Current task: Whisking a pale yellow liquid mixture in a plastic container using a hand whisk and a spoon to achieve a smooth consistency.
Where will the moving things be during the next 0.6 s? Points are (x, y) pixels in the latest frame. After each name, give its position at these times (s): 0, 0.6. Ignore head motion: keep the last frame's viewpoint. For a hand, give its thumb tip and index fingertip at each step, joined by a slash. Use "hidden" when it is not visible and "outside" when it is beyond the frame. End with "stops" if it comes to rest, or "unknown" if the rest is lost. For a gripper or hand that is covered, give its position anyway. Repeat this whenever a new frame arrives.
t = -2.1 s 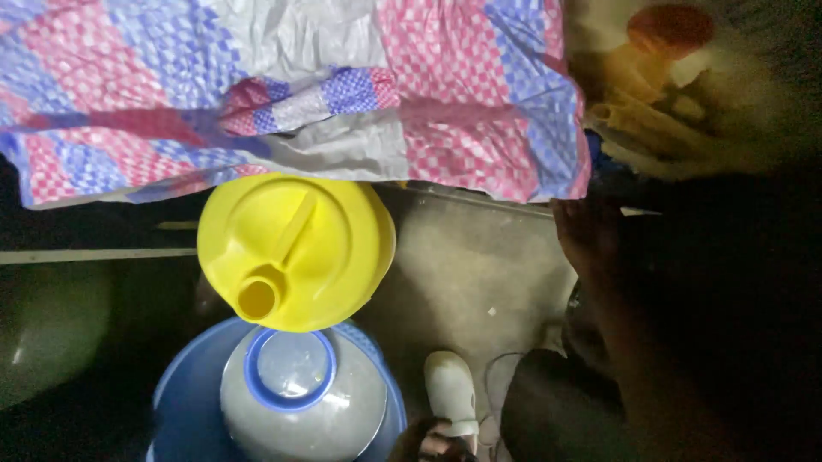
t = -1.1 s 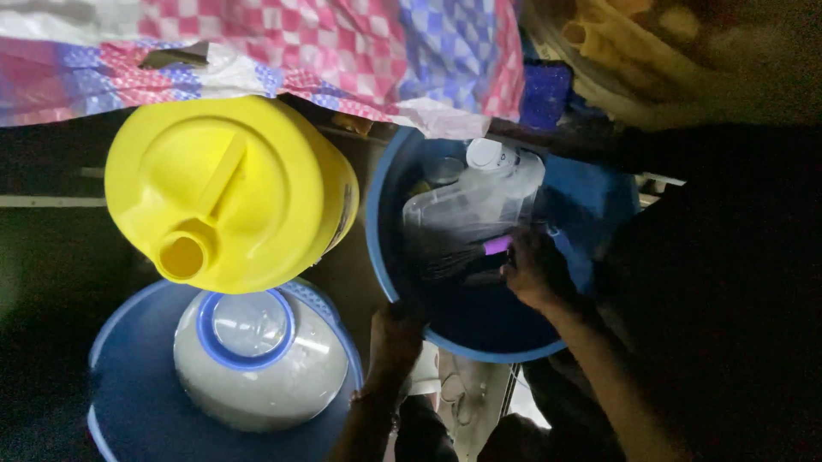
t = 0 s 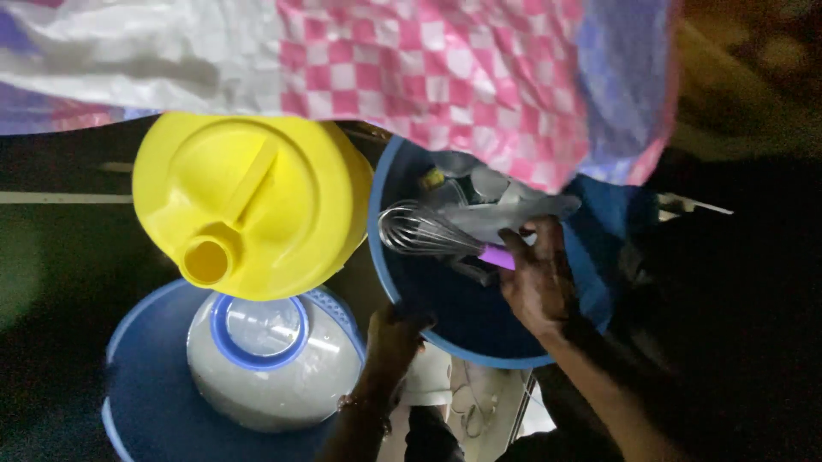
left hand: (429, 309)/(437, 315) (448, 296)/(438, 305)

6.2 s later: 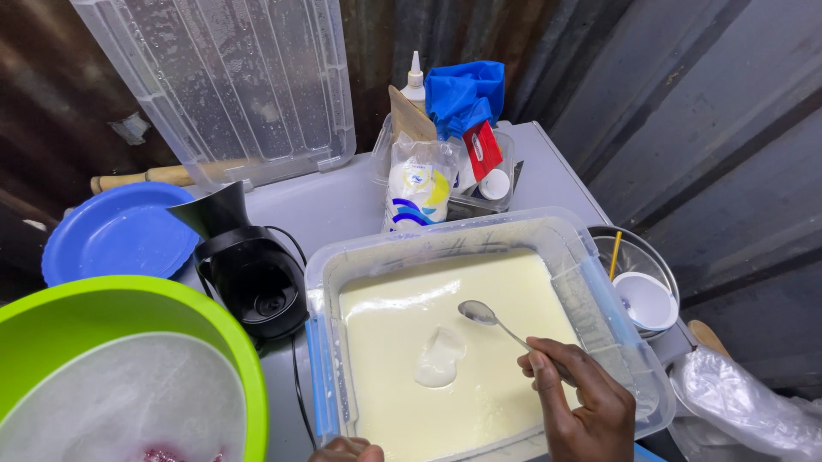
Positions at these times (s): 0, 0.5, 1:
right hand: (538, 359)/(531, 343) (539, 355)/(533, 342) (557, 349)/(545, 339)

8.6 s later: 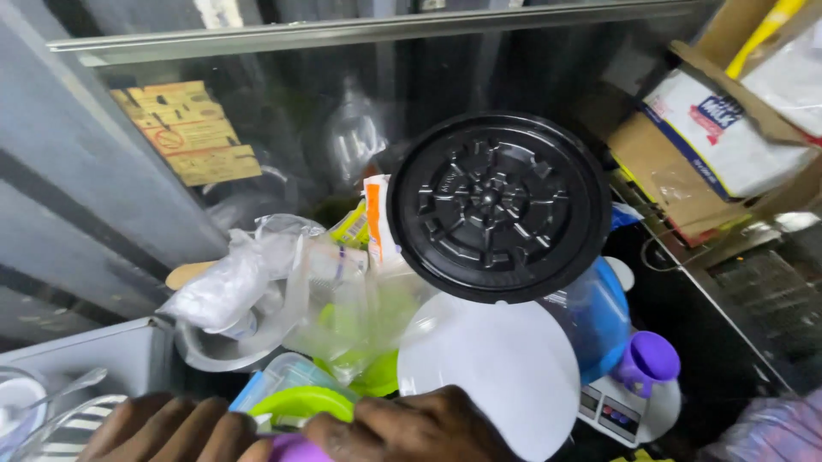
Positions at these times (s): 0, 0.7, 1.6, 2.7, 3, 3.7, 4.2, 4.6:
wire whisk with purple handle: (263, 449) (357, 342) outside outside outside outside outside outside
left hand: (277, 423)/(229, 451) outside/(160, 401) outside outside outside outside outside outside
right hand: outside/(319, 418) (409, 350)/(363, 311) outside outside outside outside outside outside

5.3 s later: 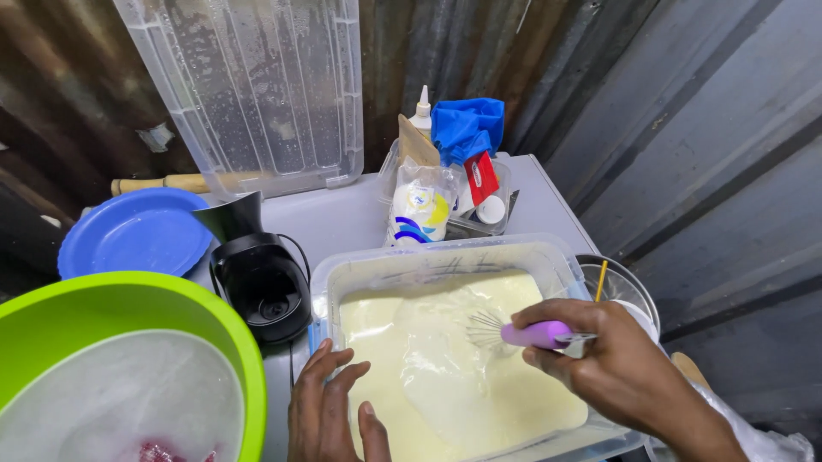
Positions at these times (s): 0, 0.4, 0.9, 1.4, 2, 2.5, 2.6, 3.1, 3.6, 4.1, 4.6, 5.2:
wire whisk with purple handle: (516, 334) (497, 402) (410, 408) (536, 343) (483, 365) (562, 333) (566, 363) (433, 434) (458, 347) (588, 381) (458, 428) (545, 357)
right hand: (523, 354)/(512, 331) (507, 407)/(507, 391) (411, 438)/(419, 421) (538, 361)/(536, 345) (531, 359)/(536, 368) (567, 362)/(560, 334) (575, 383)/(565, 360) outside/(446, 437) (458, 383)/(463, 361) (592, 386)/(587, 378) (470, 447)/(469, 419) (551, 379)/(547, 360)

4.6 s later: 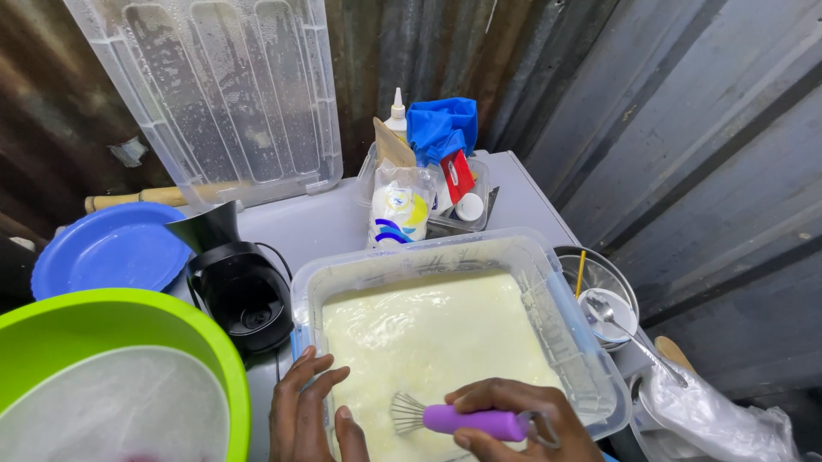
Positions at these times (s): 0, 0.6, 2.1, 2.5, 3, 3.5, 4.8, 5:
wire whisk with purple handle: (446, 418) (528, 344) (503, 325) (557, 383) (390, 401) (500, 333) (448, 348) (517, 345)
left hand: (336, 409)/(348, 375) (334, 411)/(346, 375) (333, 411)/(343, 373) (334, 409)/(345, 372) (329, 412)/(340, 375) stops
right hand: (457, 436)/(456, 409) (534, 365)/(530, 346) (505, 353)/(500, 325) (572, 381)/(557, 374) (393, 445)/(393, 413) (500, 367)/(499, 325) (451, 393)/(445, 351) (531, 372)/(525, 348)

